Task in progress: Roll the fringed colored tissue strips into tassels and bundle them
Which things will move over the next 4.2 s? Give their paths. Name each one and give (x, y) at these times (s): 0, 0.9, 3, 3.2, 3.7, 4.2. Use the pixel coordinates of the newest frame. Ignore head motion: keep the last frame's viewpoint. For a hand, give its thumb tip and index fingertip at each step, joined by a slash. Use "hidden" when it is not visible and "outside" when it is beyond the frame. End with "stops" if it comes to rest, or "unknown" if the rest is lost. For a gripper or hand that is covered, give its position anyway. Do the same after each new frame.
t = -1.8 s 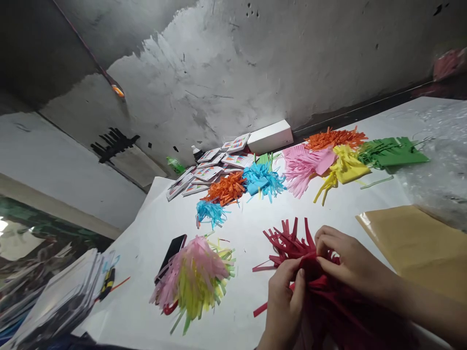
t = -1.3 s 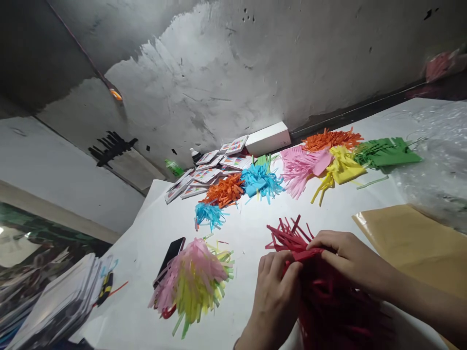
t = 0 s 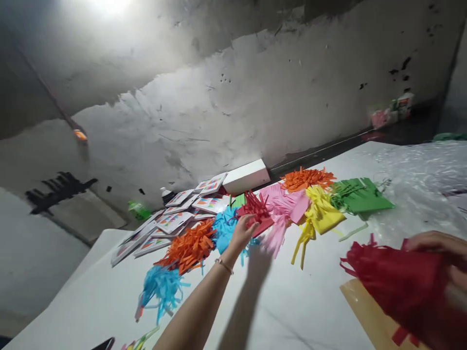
red fringed tissue strip: (405, 282) hidden outside outside outside outside
right hand: (419, 251)/(407, 252) outside outside (442, 321)/(406, 297) outside unknown

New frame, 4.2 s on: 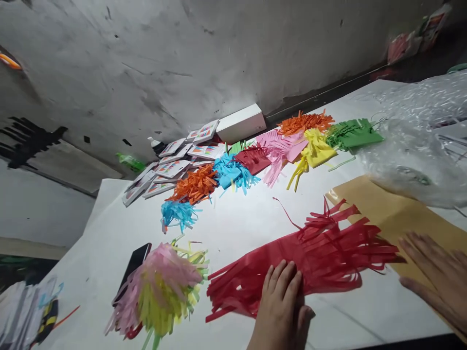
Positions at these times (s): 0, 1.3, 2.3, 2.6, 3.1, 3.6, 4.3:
red fringed tissue strip: (299, 264) (302, 277) (297, 267) (297, 264) (292, 264) stops
left hand: (300, 303)/(304, 274) (277, 263)/(278, 271) (285, 276)/(290, 278) (275, 263)/(277, 273) (281, 262)/(277, 263) (285, 272)/(287, 277) (282, 267)/(287, 271)

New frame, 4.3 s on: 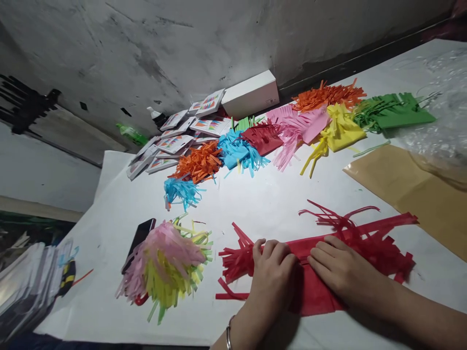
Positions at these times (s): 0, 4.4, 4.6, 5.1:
red fringed tissue strip: (304, 255) hidden outside outside
clear plastic bag: (439, 141) (439, 141) (449, 150) (419, 150)
left hand: (290, 258)/(296, 263) outside (442, 142)/(447, 136) (399, 138)/(404, 147)

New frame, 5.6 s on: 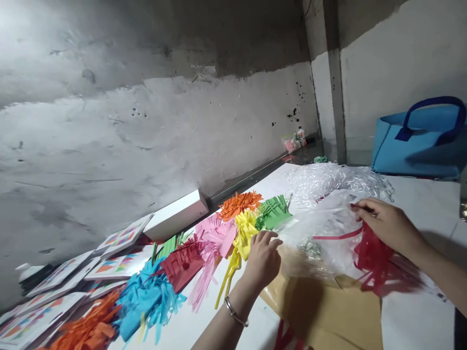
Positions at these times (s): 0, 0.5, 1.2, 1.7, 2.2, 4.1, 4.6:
red fringed tissue strip: (372, 248) (377, 277) (375, 288) (374, 298) outside hidden hidden
red fringed tissue strip: (288, 338) (288, 338) (288, 338) (288, 338) (288, 338) (288, 338) outside
clear plastic bag: (321, 238) (312, 238) (312, 240) (271, 278) stops
left hand: (276, 251)/(286, 247) (308, 265)/(308, 265) (314, 251)/(318, 249) (320, 266)/(316, 264) outside unknown
right hand: (350, 207)/(353, 214) (352, 228)/(353, 236) unknown

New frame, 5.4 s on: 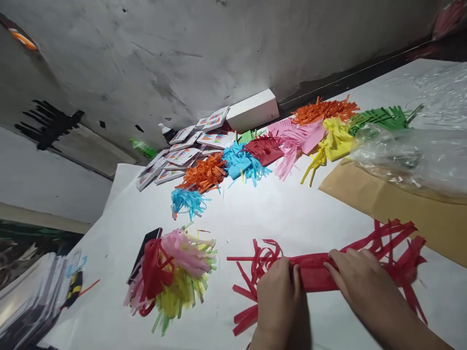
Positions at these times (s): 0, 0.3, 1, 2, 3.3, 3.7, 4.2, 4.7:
red fringed tissue strip: (315, 272) (318, 271) (318, 279) (318, 282) (323, 283) (333, 292) (338, 295) (338, 295)
left hand: (288, 267)/(292, 278) (288, 262)/(291, 274) (308, 289)/(314, 295) (305, 280)/(305, 275) (311, 281)/(320, 290) (316, 285)/(319, 296) (314, 290)/(323, 303) (322, 290)/(331, 298)
right hand: (333, 258)/(335, 272) (336, 255)/(337, 264) (336, 295)/(320, 293) (348, 283)/(331, 294) (337, 278)/(331, 289) (367, 289)/(344, 292) (371, 291)/(360, 301) (364, 295)/(347, 296)

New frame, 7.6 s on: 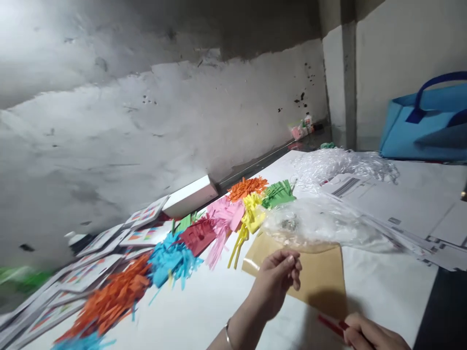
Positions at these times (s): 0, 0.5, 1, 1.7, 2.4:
left hand: (298, 256)/(298, 258) outside outside outside outside

